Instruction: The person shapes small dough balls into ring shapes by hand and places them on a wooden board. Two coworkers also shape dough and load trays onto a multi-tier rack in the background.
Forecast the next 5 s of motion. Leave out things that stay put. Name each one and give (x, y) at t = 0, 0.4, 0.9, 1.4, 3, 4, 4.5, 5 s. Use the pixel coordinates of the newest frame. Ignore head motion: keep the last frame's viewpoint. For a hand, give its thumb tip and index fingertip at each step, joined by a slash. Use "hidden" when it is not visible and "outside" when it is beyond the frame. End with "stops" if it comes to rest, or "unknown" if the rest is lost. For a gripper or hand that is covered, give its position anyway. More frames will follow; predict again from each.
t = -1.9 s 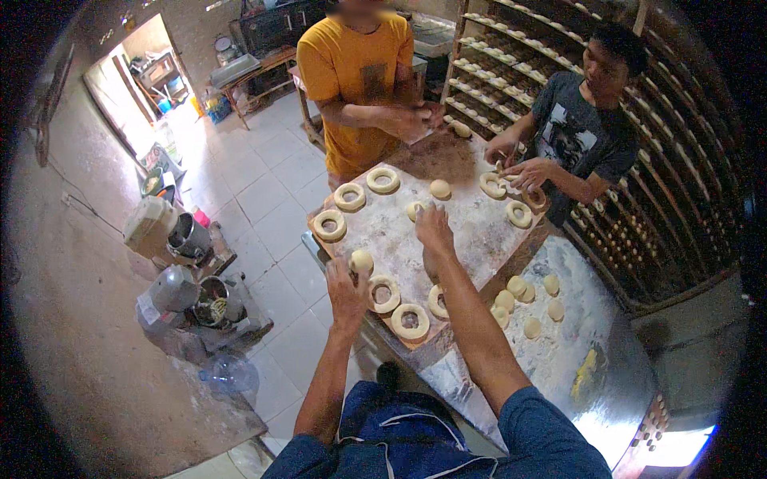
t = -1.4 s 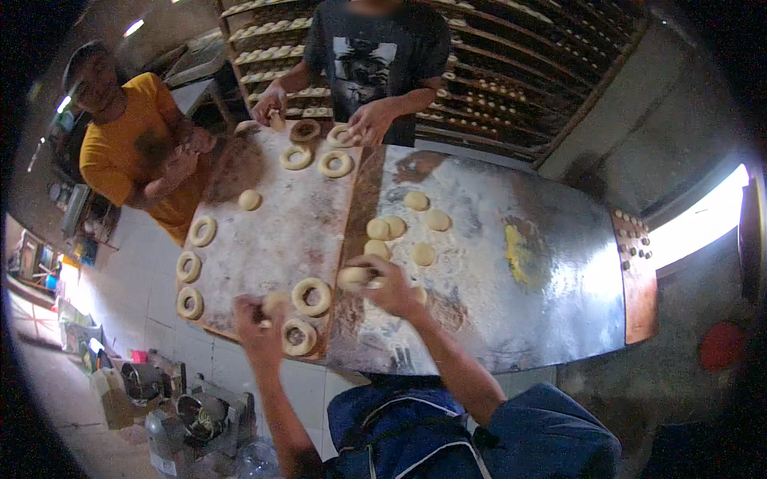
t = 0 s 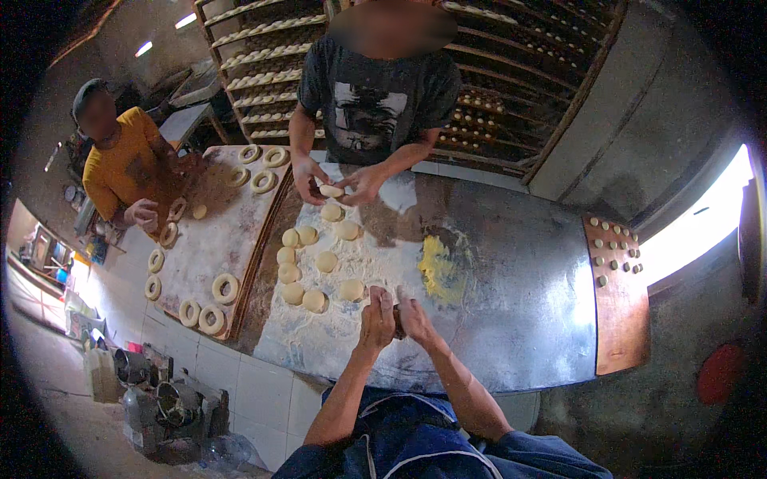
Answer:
dough piece: (397, 319) (364, 319) (328, 335) (280, 310) (234, 249) stops
dough piece: (351, 290) (351, 290) (351, 290) (351, 290) (348, 321) (353, 338) (312, 335) (273, 341)
left hand: (384, 301)/(379, 291) (346, 302)/(365, 304) (331, 317)/(338, 321) (269, 295)/(279, 300) (338, 325)/(334, 306) (330, 319)/(342, 333) (288, 316)/(299, 329) (260, 326)/(265, 331)
right hand: (398, 299)/(392, 310) (380, 303)/(372, 318) (345, 332)/(343, 320) (294, 297)/(295, 305) (345, 302)/(343, 294) (349, 323)/(353, 341) (304, 325)/(316, 342) (263, 336)/(272, 338)

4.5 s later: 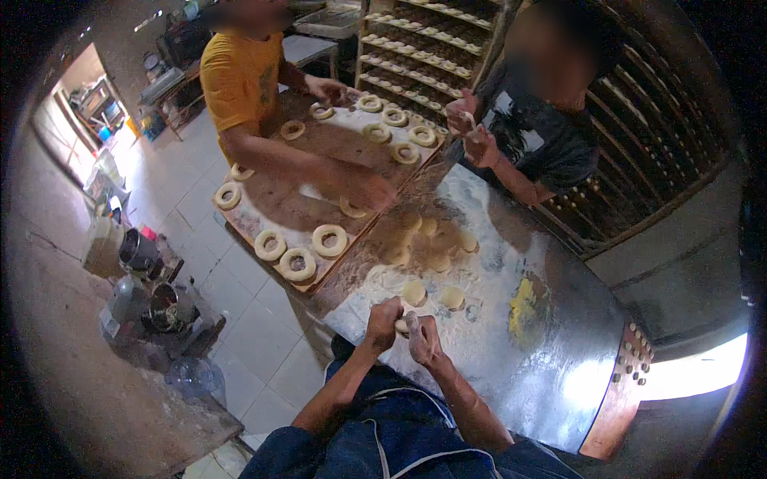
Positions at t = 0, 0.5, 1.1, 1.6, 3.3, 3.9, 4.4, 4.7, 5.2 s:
dough piece: (404, 326) (360, 314) (297, 212) stops
dough piece: (451, 297) (451, 297) (451, 297) (451, 297) (479, 346) (459, 348) (419, 319) (374, 273) (324, 184)
dough piece: hidden hidden hidden hidden (450, 297) (450, 297) (450, 297) (450, 297) (431, 269)
left hand: (394, 299)/(396, 315) (357, 295)/(354, 301) (278, 208)/(271, 208) (272, 235)/(267, 221) (474, 337)/(474, 330) (458, 332)/(453, 342) (412, 303)/(414, 312) (369, 257)/(369, 266) (310, 178)/(305, 180)
right hand: (409, 315)/(405, 333) (361, 309)/(361, 312) (321, 222)/(336, 198) (346, 241)/(354, 219) (504, 332)/(482, 339) (473, 337)/(461, 342) (438, 308)/(421, 319) (381, 256)/(371, 268) (365, 195)/(378, 180)

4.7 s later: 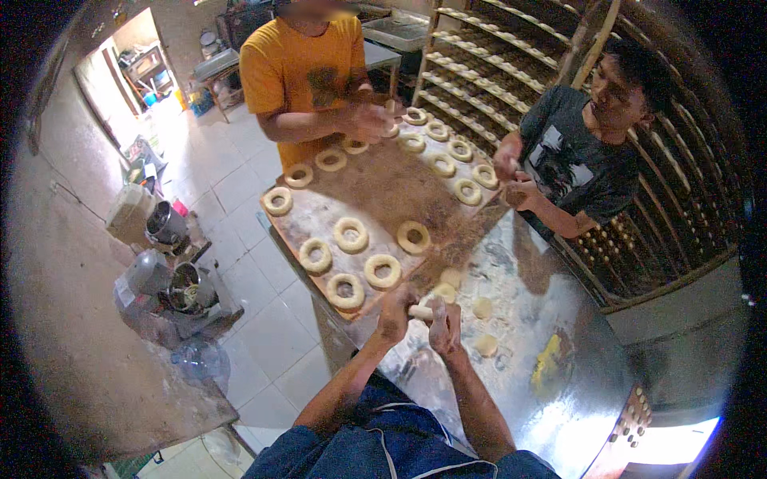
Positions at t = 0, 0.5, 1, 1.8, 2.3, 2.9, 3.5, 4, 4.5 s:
dough piece: (421, 313) (380, 209) stops
dough piece: (485, 345) (472, 313) (458, 280) (497, 378) (493, 400) (459, 385) (387, 334) (299, 222) (295, 226)
left hand: (418, 295)/(415, 303) (366, 197)/(359, 198) (443, 271)/(439, 260) (502, 384)/(505, 363) (500, 384)/(495, 393) (463, 371)/(460, 377) (377, 303)/(383, 316) (274, 202)/(282, 206) (289, 217)/(273, 217)
right hand: (433, 299)/(417, 306) (421, 228)/(437, 213) (458, 284)/(470, 276) (518, 374)/(515, 360) (518, 398)/(500, 402) (470, 387)/(468, 391) (380, 329)/(389, 331) (313, 219)/(333, 204) (496, 348)/(505, 339)

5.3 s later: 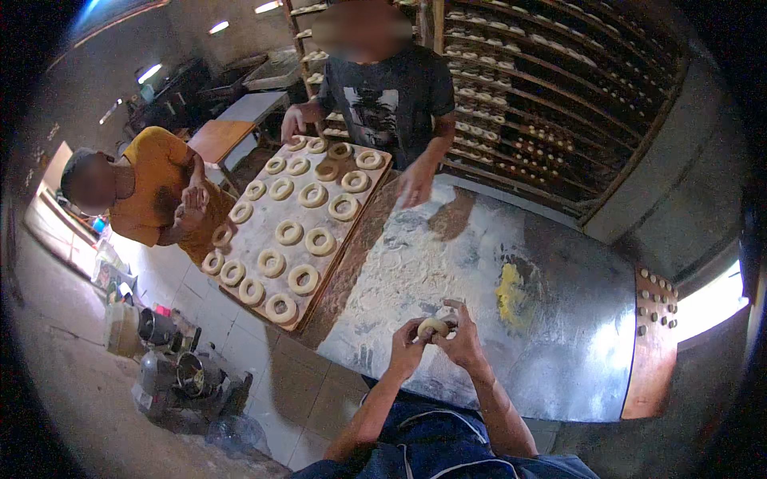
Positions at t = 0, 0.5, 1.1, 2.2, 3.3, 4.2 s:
dough piece: (433, 328) (457, 345) (435, 342) (328, 293) (250, 243) hidden
left hand: (431, 329)/(429, 321) (443, 337)/(449, 330) (433, 329)/(438, 329) (308, 275)/(316, 283) (267, 355)/(264, 353) (292, 313)/(281, 307)
right hand: (433, 335)/(446, 305) (474, 328)/(465, 335) (439, 345)/(440, 339) (321, 276)/(327, 287) (459, 331)/(462, 321) (293, 290)/(299, 275)

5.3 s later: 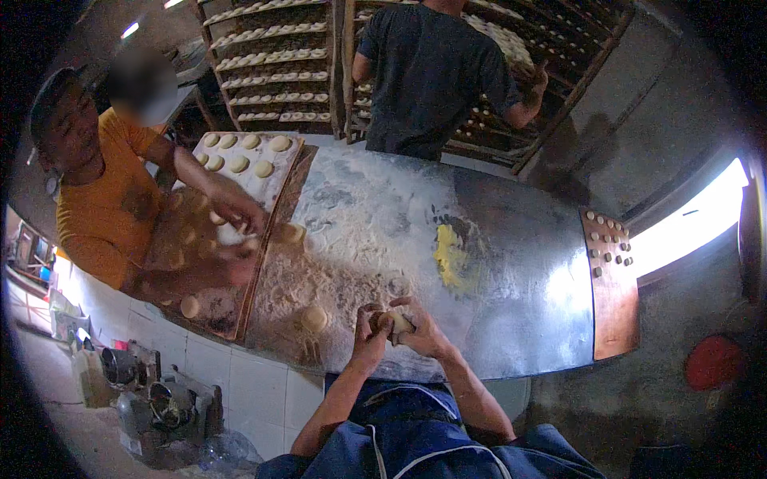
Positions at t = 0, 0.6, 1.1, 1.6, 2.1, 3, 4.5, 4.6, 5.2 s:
dough piece: (393, 321) (415, 322) (369, 326) (296, 327) (234, 316) (221, 318) stops
dough piece: (237, 253) (237, 253) (237, 253) (237, 253) (237, 253) (259, 295) (423, 325) (421, 325) (372, 325)
dough ball: (189, 307) (189, 307) (189, 307) (189, 307) (189, 307) (196, 314) (368, 292) stops
left hand: (393, 320)/(382, 307) (413, 317)/(408, 316) (361, 311)/(361, 320) (279, 311)/(286, 321) (209, 313)/(220, 319) (204, 315)/(193, 311) (405, 309)/(412, 318) (397, 308)/(409, 318) (340, 304)/(355, 318)
right hand: (394, 330)/(396, 305) (418, 307)/(413, 311) (366, 305)/(363, 327) (295, 308)/(301, 323) (239, 321)/(239, 307) (266, 298)/(267, 284) (436, 308)/(426, 322) (436, 304)/(425, 321) (380, 308)/(377, 322)

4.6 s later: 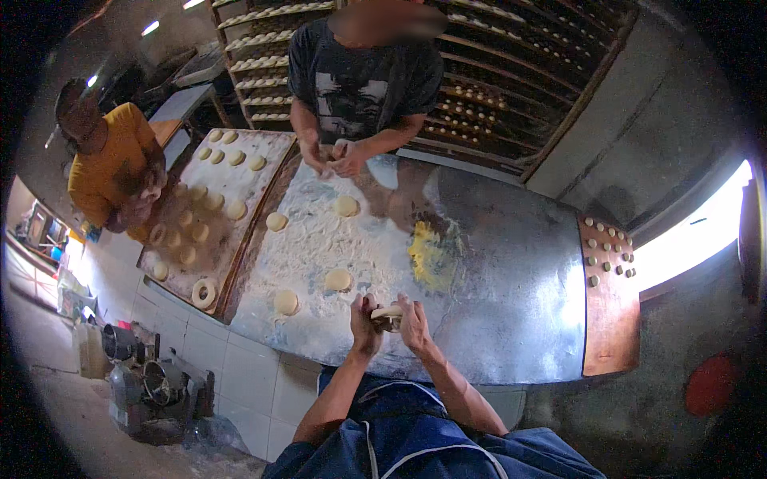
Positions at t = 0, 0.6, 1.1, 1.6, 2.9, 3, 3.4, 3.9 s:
dough piece: (386, 314) (337, 308) (253, 288) (218, 256) stops
dough piece: (236, 210) (236, 210) (236, 210) (236, 210) (376, 294) (385, 301) (398, 320) (377, 313)
dough ball: (187, 254) (187, 254) (187, 254) (192, 251) (298, 266) stops
left hand: (362, 294)/(376, 306) (308, 285)/(321, 300) (244, 274)/(251, 284) (203, 252)/(192, 247) (367, 288)/(365, 274) (379, 304)/(378, 283) (394, 305)/(390, 305) (363, 296)/(369, 309)
right hand: (403, 294)/(393, 311) (346, 292)/(345, 307) (243, 273)/(261, 291) (245, 217)/(243, 197) (380, 306)/(380, 275) (398, 299)/(392, 281) (402, 302)/(397, 302) (384, 297)/(375, 313)

